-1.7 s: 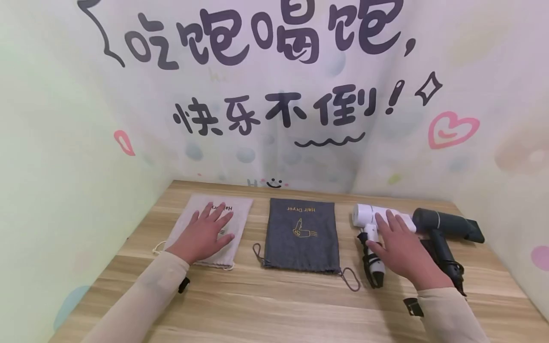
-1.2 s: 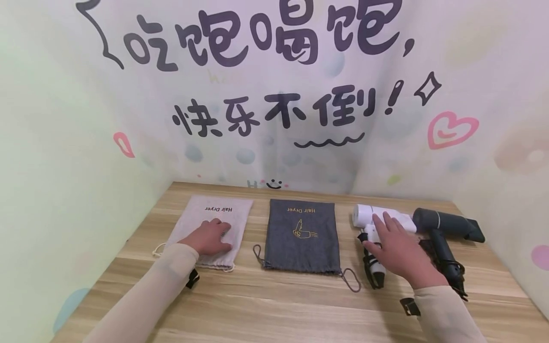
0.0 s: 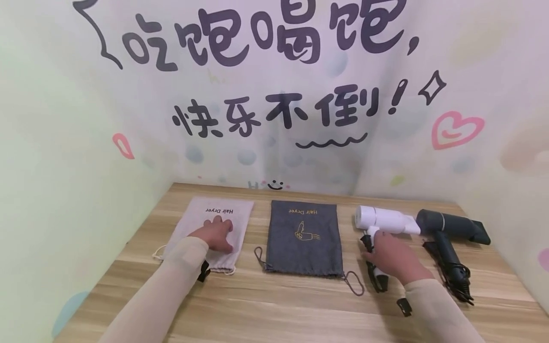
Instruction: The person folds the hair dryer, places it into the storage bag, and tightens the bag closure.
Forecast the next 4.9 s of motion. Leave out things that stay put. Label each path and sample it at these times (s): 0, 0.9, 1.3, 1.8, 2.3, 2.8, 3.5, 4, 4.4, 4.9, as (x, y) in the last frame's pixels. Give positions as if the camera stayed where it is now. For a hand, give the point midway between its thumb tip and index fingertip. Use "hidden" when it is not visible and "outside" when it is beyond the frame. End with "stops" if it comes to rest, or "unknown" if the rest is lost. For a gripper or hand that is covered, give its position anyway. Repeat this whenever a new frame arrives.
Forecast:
white folding hair dryer: (377, 224) (377, 224) (376, 225) (377, 225) (375, 220) (360, 199) (337, 202) (332, 207) (333, 210) (331, 213)
right hand: (369, 253) (368, 255) (368, 254) (367, 254) (374, 248) (375, 228) (366, 220) (363, 224) (363, 228) (361, 229)

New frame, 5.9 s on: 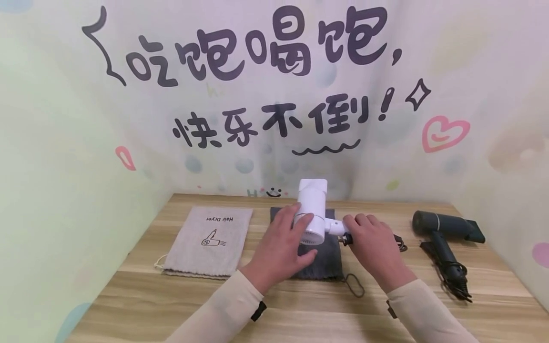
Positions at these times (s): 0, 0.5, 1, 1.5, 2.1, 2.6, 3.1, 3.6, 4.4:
white folding hair dryer: (317, 216) (309, 215) stops
left hand: (312, 233) (314, 228) (310, 227) (312, 227) (312, 227) (312, 222) (312, 224) (306, 224) (305, 225)
right hand: (348, 230) (340, 232) (337, 233) (338, 232) (340, 233) (340, 226) (338, 228) (333, 228) (333, 227)

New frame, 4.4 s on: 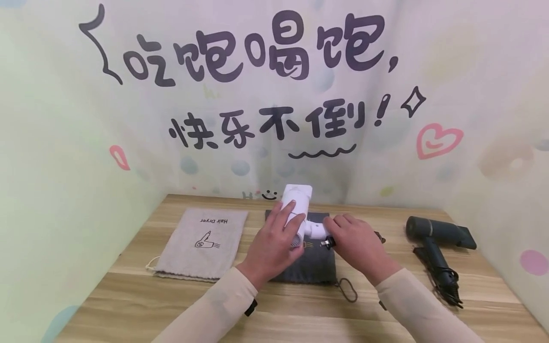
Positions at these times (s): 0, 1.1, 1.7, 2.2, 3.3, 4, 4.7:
white folding hair dryer: (300, 219) (303, 221) (304, 224) (303, 222) (304, 224) (305, 226) (307, 232)
left hand: (300, 229) (303, 232) (304, 235) (302, 234) (302, 237) (301, 239) (299, 244)
right hand: (328, 231) (331, 234) (332, 237) (331, 237) (332, 240) (331, 242) (329, 244)

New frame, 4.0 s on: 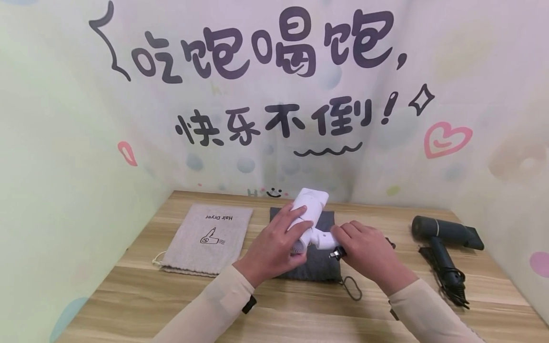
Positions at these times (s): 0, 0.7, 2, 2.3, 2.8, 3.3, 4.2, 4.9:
white folding hair dryer: (310, 224) (312, 229) (314, 232) (312, 232) (311, 235) (312, 236) (314, 240) (317, 242)
left hand: (306, 236) (304, 242) (305, 247) (302, 247) (300, 250) (301, 252) (303, 257) (305, 257)
right hand: (336, 239) (334, 242) (333, 244) (329, 245) (327, 247) stops

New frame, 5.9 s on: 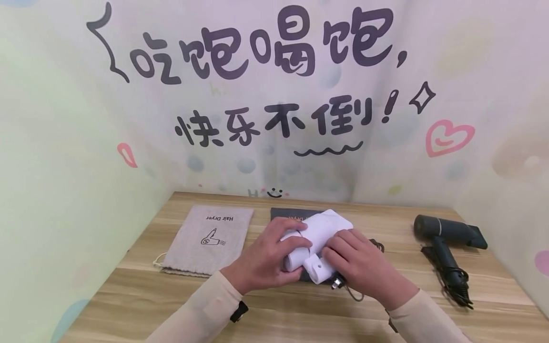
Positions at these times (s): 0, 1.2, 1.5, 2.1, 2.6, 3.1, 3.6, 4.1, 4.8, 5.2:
white folding hair dryer: (319, 243) (317, 244) (315, 248) (316, 249) (331, 236) (338, 235) (336, 235) (335, 236) (335, 239) (334, 241)
dark gray drawstring bag: (295, 214) (295, 214) (295, 214) (295, 214) (295, 214) (295, 214) (302, 244) (304, 246) (302, 245) (300, 244)
left hand: (305, 257) (304, 254) (302, 259) (303, 259) (287, 243) (285, 278) (279, 268) (281, 269) (284, 258) (287, 250)
right hand: (327, 253) (327, 262) (325, 266) (328, 267) (339, 255) (343, 254) (341, 255) (341, 257) stops

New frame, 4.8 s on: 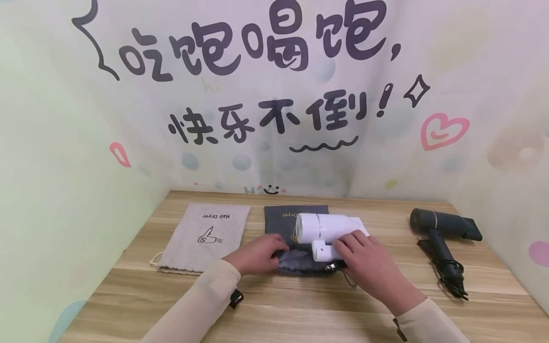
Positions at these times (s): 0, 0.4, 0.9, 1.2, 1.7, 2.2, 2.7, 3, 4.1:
white folding hair dryer: (331, 234) (330, 236) (328, 248) (327, 259) (322, 270) (332, 262) (334, 259) (331, 256) (329, 249)
dark gray drawstring bag: (295, 242) (293, 241) (296, 226) (299, 232) (300, 235) (296, 230) (293, 228) stops
left hand: (281, 254) (283, 246) (286, 245) (287, 244) (288, 243) (290, 247) (294, 249) (297, 249) (301, 253)
right hand: (338, 254) (337, 256) (335, 269) (334, 280) (330, 289) (335, 281) (335, 275) (329, 271) (319, 261)

